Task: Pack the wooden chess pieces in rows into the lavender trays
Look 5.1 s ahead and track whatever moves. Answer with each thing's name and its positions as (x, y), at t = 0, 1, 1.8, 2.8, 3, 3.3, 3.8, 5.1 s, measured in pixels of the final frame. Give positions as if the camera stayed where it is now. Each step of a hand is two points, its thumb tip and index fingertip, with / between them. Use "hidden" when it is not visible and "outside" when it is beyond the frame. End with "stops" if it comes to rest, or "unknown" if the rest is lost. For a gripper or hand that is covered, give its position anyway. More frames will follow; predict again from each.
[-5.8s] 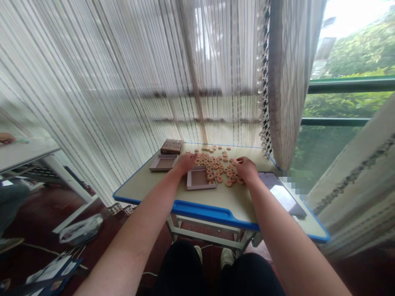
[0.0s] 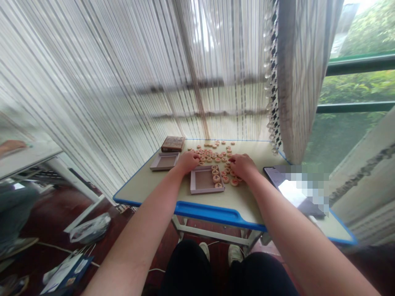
left hand: (197, 159)/(200, 160) (189, 152)/(193, 151) (192, 153)/(195, 153) (191, 155)/(193, 155) (200, 162)/(201, 162) (204, 168)/(203, 166) (202, 165)/(200, 164) (203, 163)/(203, 162)
right hand: (232, 162)/(229, 161) (228, 164)/(227, 162) (227, 163)/(227, 162) (224, 167)/(225, 165) (225, 168)/(225, 167) (224, 164)/(224, 163) (219, 179)/(215, 175) (222, 168)/(218, 166)

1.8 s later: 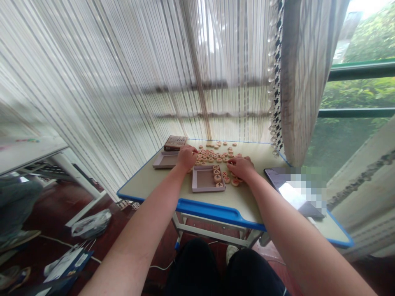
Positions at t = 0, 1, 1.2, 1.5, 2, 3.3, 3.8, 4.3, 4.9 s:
left hand: (194, 153)/(197, 153) (193, 154)/(195, 154) (202, 162)/(203, 161) (205, 167)/(205, 166) (204, 164)/(202, 163) (205, 163)/(205, 162) (207, 165)/(207, 164) stops
right hand: (228, 164)/(228, 163) (225, 167)/(226, 166) (226, 168)/(226, 167) (226, 164)/(225, 164) (220, 179)/(217, 174) (224, 168)/(220, 166) (223, 166)/(221, 165) (219, 180)/(217, 178) (227, 162)/(224, 157)

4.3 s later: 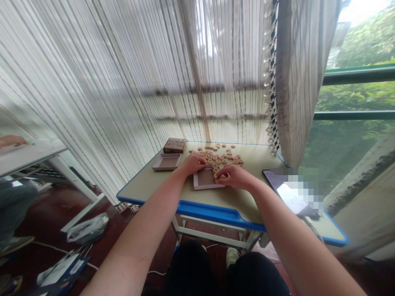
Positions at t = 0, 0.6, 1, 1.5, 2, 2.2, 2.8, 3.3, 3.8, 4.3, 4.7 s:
round wooden chess piece: hidden hidden hidden hidden hidden hidden hidden hidden (211, 164) (214, 172) (214, 173)
left hand: (206, 166)/(206, 165) (208, 166)/(208, 166) (212, 166)/(211, 166) (215, 165)/(213, 164) (216, 159)/(215, 157) (217, 159)/(216, 159) (217, 160)/(216, 159) (217, 161)/(216, 158) (212, 163)/(213, 161) (213, 168)/(212, 169) (214, 175)/(213, 171)
right hand: (218, 181)/(217, 179) (226, 163)/(223, 159) (229, 164)/(229, 164) (221, 160)/(224, 158) (220, 159)/(222, 157) (218, 160)/(220, 157) (220, 162)/(217, 157) (219, 164)/(219, 160) (228, 156)/(226, 155) (229, 156)/(227, 156) (230, 167)/(226, 166)

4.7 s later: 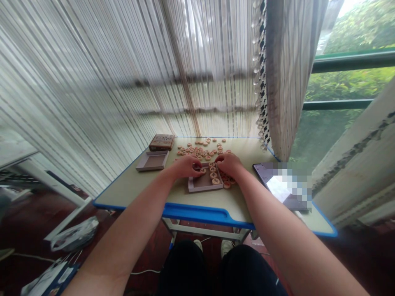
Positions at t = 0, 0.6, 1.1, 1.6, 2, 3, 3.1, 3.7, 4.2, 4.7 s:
left hand: (203, 172)/(201, 168) (205, 170)/(201, 168) (204, 169)/(204, 169) (200, 166)/(202, 162) (198, 164)/(201, 161) unknown
right hand: (219, 163)/(216, 162) (218, 163)/(215, 162) (218, 163)/(214, 163) (223, 160)/(220, 160) (227, 164)/(225, 163) (228, 164)/(227, 162) (228, 164)/(226, 163) (225, 160)/(223, 160) (221, 160)/(219, 159) (221, 160)/(219, 158)

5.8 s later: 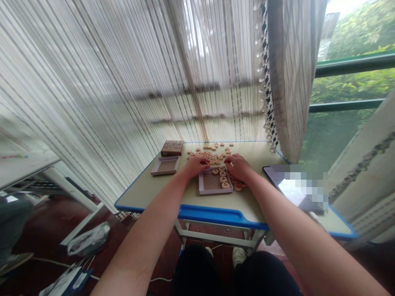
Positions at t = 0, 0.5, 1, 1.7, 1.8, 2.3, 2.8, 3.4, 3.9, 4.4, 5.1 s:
left hand: (209, 166)/(210, 163) (209, 164)/(209, 165) (208, 163)/(212, 162) (209, 166)/(209, 162) (209, 165)/(207, 162) (216, 172)/(213, 167) (216, 174)/(214, 167) (216, 173)/(215, 168) (214, 174)/(216, 167) (212, 168)/(215, 161) (209, 161)/(211, 162)

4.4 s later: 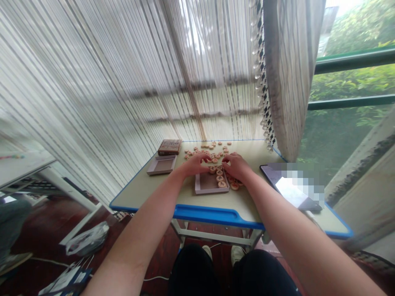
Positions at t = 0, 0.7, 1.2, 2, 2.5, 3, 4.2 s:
round wooden chess piece: hidden hidden (203, 157) (205, 175) (208, 174) (207, 175) (213, 174)
left hand: (208, 167)/(212, 160) (206, 160)/(208, 161) (205, 162)/(206, 157) (205, 179)/(200, 176) (207, 177)/(205, 175) (207, 177)/(207, 174) (213, 178)/(212, 175)

